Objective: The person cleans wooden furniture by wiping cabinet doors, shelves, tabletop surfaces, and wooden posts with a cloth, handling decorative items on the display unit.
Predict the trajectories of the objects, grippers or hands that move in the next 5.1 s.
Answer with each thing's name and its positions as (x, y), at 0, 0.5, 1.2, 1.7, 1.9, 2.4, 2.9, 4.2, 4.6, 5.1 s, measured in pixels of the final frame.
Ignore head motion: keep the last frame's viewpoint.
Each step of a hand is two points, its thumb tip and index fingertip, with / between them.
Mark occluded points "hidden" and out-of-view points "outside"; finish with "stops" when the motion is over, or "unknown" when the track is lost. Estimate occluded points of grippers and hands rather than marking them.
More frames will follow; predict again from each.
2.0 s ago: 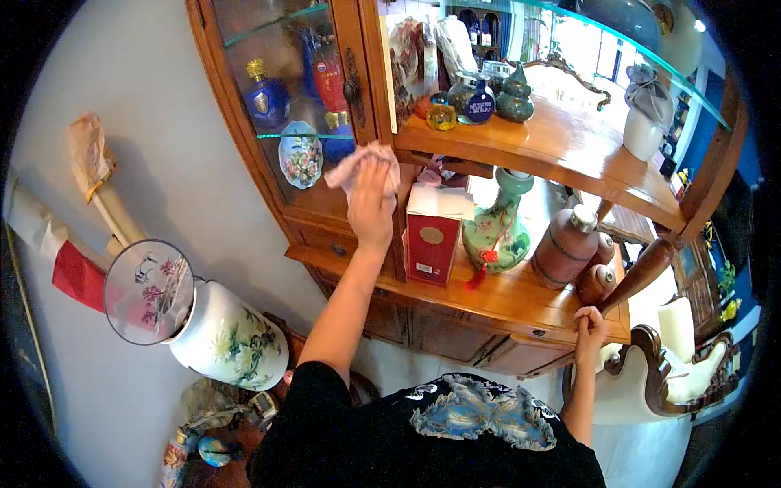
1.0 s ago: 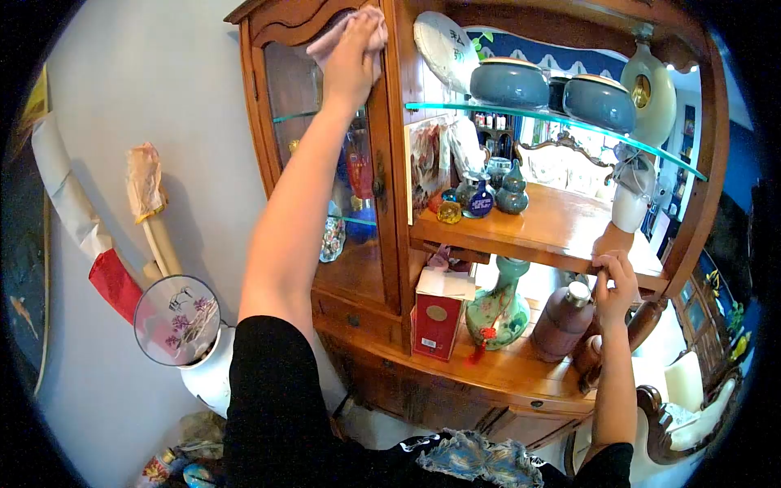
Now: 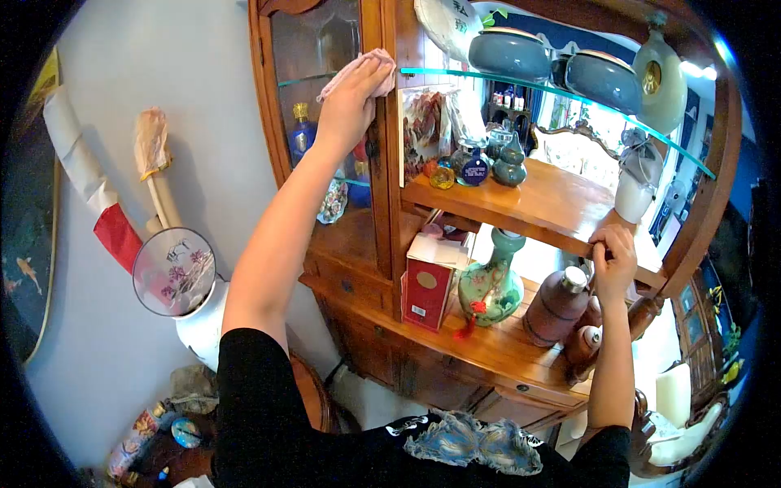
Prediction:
pink cleaning cloth: (366, 73) (338, 70) outside outside outside hidden hidden (655, 316) (542, 339) (530, 366)
left hand: (368, 92)/(389, 66) (325, 55)/(337, 47) outside outside unknown
right hand: (602, 244)/(600, 243) (601, 244)/(604, 240) (590, 241)/(599, 234) (592, 243)/(600, 235) (592, 244)/(601, 235) (594, 246)/(604, 237) (591, 245)/(604, 237) (617, 270)/(627, 255) (605, 339)/(571, 314) (556, 347)/(554, 336)

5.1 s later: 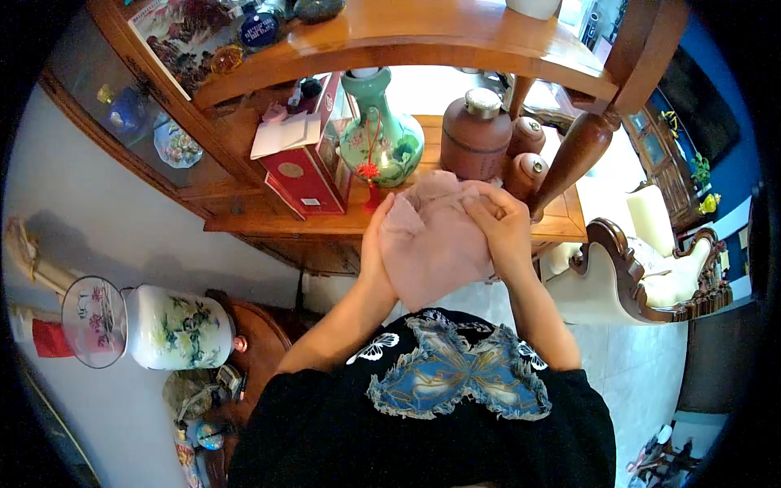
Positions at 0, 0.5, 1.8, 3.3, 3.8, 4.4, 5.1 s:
pink cleaning cloth: (437, 238) (451, 245) (409, 278) (147, 237) hidden hidden hidden
left hand: (391, 195)/(428, 187) (388, 226)/(436, 224) (403, 238)/(399, 239) (109, 267)/(116, 232) unknown
right hand: (463, 204)/(459, 188) (481, 200)/(476, 194) (421, 326)/(408, 236) outside (395, 13)/(399, 18) (401, 19)/(408, 21) (411, 20)/(414, 19)

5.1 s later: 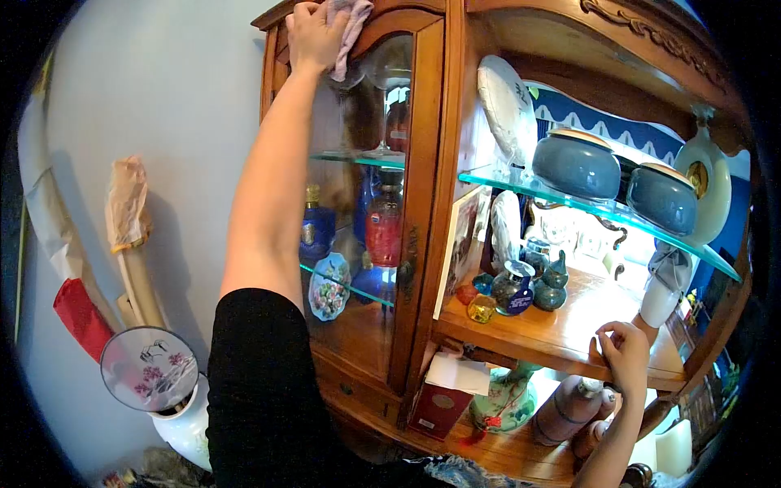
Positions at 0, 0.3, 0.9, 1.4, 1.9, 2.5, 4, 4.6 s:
pink cleaning cloth: (348, 27) (316, 26) (350, 42) (426, 110) (423, 191) (335, 122) hidden (279, 288)
left hand: (344, 16)/(332, 5) (317, 20)/(304, 17) outside/(360, 3) (454, 44)/(441, 32) (422, 212)/(425, 177) (343, 125)/(320, 112) (257, 125)/(265, 112) (278, 302)/(275, 283)

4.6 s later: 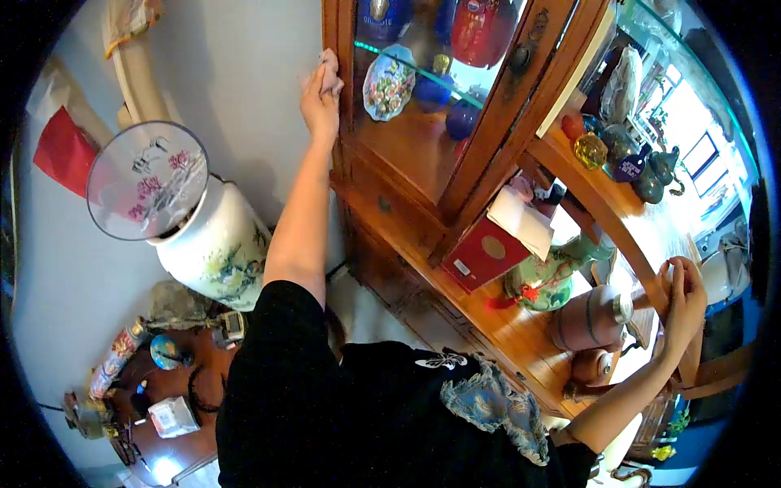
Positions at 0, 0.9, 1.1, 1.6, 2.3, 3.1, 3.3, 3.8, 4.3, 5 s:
pink cleaning cloth: (328, 73) (355, 192) (377, 214) (407, 246) (423, 272) (544, 334) (522, 332) (537, 361) (512, 363) (589, 404)
left hand: (323, 91)/(324, 67) (359, 191)/(345, 179) (378, 213)/(365, 200) (410, 248)/(397, 231) (423, 269)/(416, 250) (535, 354)/(549, 330) (511, 365)/(533, 336) (516, 378)/(530, 379) (504, 361)/(517, 351) (560, 390)/(579, 366)
right hand: (680, 264)/(675, 266) (679, 264)/(674, 262) (679, 263)/(675, 260) (678, 262)/(676, 257) (677, 274)/(673, 276) (619, 371)/(620, 364) (560, 391)/(567, 380) (539, 392)/(546, 381) (523, 405)/(532, 393) (603, 416)/(611, 406)

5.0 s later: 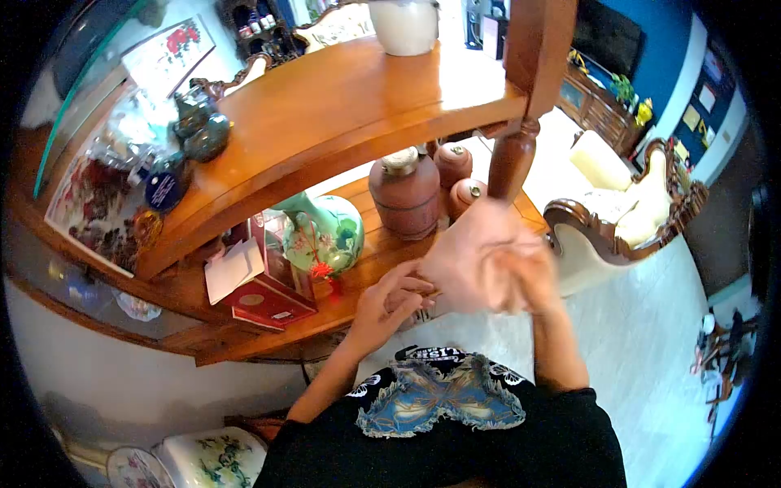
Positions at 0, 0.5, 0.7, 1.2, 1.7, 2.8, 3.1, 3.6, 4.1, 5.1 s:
pink cleaning cloth: (476, 259) (368, 107) (362, 105) (337, 77) (326, 69) (306, 83) (298, 89) stops
dark green gourd-shaped ceramic jar: (203, 132) (203, 132) (203, 132) (203, 132) (203, 132) (223, 134) (230, 133) (239, 116) stops
dark green jar lid with yellow cord: (185, 107) (185, 107) (185, 107) (185, 107) (185, 107) (198, 96) (206, 93) (214, 85) (215, 85) (222, 85)
left hand: (420, 301)/(413, 259) (285, 299)/(290, 281) (206, 274)/(195, 244) (206, 246)/(193, 217) (212, 247)/(192, 215) (203, 240)/(180, 216) (209, 163)/(182, 155) (254, 108)/(233, 128) (245, 117)/(231, 127) (246, 119)/(227, 123)
right hand: (498, 254)/(494, 236) (372, 135)/(354, 65) (348, 134)/(334, 82) (292, 98)/(293, 73) (252, 92)/(265, 73) (222, 152)/(215, 115) (198, 105)/(225, 87) (209, 84)/(225, 85) (209, 79)/(218, 83) (217, 79)/(222, 83)

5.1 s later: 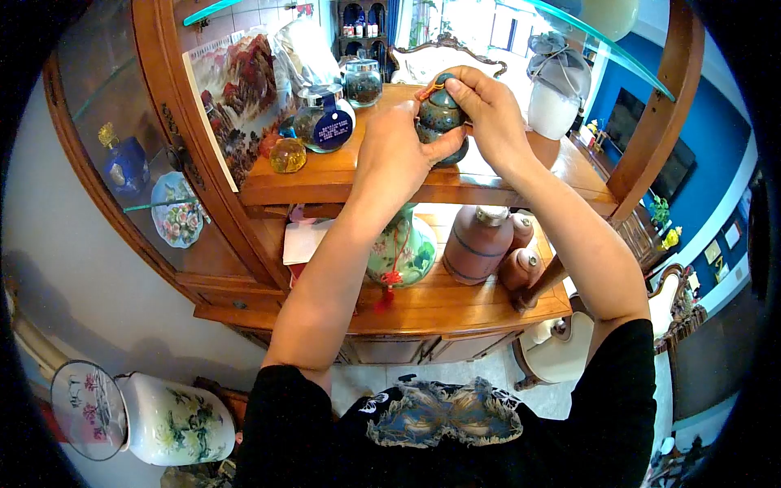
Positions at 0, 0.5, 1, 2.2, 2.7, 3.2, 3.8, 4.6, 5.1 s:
dark green gourd-shaped ceramic jar: (442, 126) (445, 130) (446, 133) (495, 265) (504, 310) (501, 306) (506, 308) (500, 171) (424, 115)
dark green jar lid with yellow cord: (445, 90) (451, 78) (475, 83) (553, 243) (546, 293) (530, 290) (529, 296) (524, 142) (426, 91)
left hand: (465, 132)/(429, 121) (467, 134)/(432, 119) (471, 154)/(445, 103) (503, 282)/(494, 219) (505, 325)/(510, 279) (513, 316)/(507, 276) (516, 320)/(512, 280) (522, 197)/(483, 144) (435, 129)/(400, 115)
right hand: (444, 83)/(435, 86) (451, 69)/(442, 78) (486, 68)/(460, 73) (572, 227)/(534, 214) (559, 283)/(534, 273) (540, 281)/(521, 273) (527, 294)/(518, 278) (505, 225)/(512, 150) (416, 122)/(413, 108)

